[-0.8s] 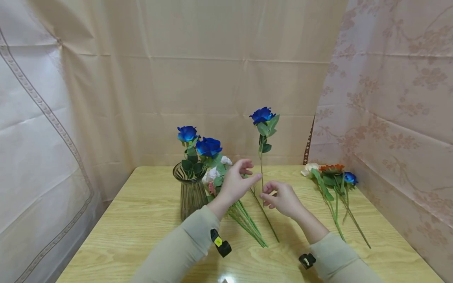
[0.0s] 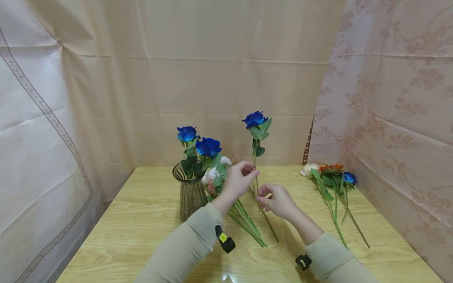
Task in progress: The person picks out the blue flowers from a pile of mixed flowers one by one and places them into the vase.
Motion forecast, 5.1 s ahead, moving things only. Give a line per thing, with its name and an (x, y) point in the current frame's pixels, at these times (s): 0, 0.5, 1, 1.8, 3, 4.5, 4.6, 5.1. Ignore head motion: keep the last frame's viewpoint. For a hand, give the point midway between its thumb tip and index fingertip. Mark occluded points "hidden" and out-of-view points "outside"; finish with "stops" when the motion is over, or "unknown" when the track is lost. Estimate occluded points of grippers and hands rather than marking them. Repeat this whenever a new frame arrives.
blue rose with leafy stem: (256, 145) (254, 146) (252, 146) (241, 145) (213, 135) (173, 111) (172, 110) (170, 102)
left hand: (258, 169) (257, 170) (254, 171) (241, 173) (217, 165) (184, 138) (184, 136) (182, 129)
right hand: (258, 198) (256, 199) (256, 194) (259, 183) (247, 179) (236, 174) (236, 172) (234, 167)

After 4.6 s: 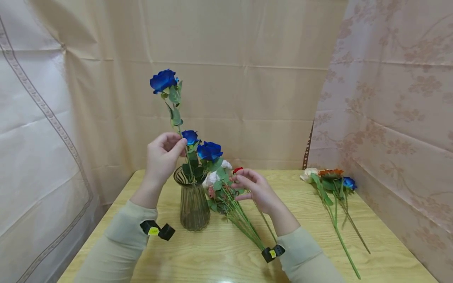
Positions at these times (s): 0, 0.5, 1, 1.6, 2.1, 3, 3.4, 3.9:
blue rose with leafy stem: (175, 113) (173, 106) (166, 106) (171, 118) (176, 129) (180, 157) (182, 170) (182, 170)
left hand: (186, 140) (184, 132) (180, 129) (182, 138) (184, 152) (184, 172) (182, 173) (177, 173)
right hand: (237, 176) (235, 171) (234, 166) (233, 167) (230, 175) (229, 183) (230, 183) (232, 178)

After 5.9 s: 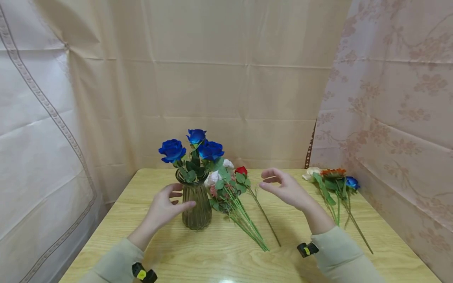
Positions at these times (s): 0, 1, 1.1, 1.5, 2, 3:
right hand: (262, 181) (281, 173) (283, 172) (291, 172) (301, 172) (332, 180)

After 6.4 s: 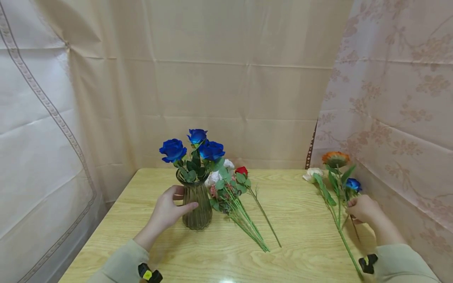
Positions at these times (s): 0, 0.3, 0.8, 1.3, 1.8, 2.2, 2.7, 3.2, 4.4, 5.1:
orange flower: (343, 189) (339, 184) (328, 184) (317, 187) (309, 194) (305, 197) (302, 198) stops
right hand: (349, 210) (342, 203) (332, 199) (321, 204) (315, 210) (313, 214) (312, 213) (317, 193) (351, 188) (351, 210)

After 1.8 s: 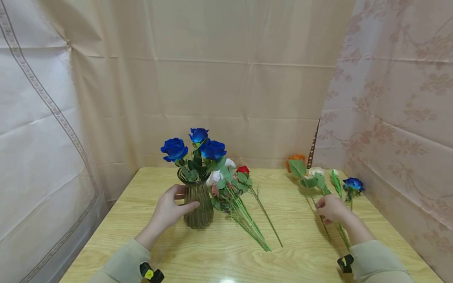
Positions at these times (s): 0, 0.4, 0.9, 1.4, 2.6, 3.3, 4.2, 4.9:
orange flower: (311, 193) (306, 197) (304, 198) stops
right hand: (317, 210) (315, 214) (314, 213) (319, 192) (353, 188) (353, 210) (353, 222) (353, 222)

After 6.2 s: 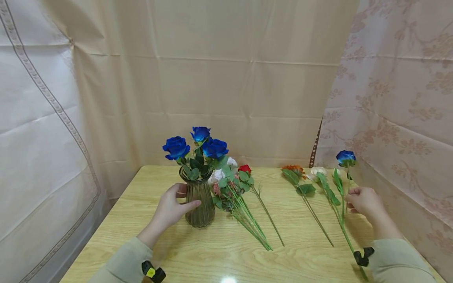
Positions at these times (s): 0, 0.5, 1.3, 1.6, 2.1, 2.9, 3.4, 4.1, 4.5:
blue rose with short stem: (349, 178) (341, 163) (330, 149) (320, 147) (300, 149) (282, 158) stops
right hand: (347, 196) (339, 185) (325, 176) (316, 176) (298, 182) (280, 190) stops

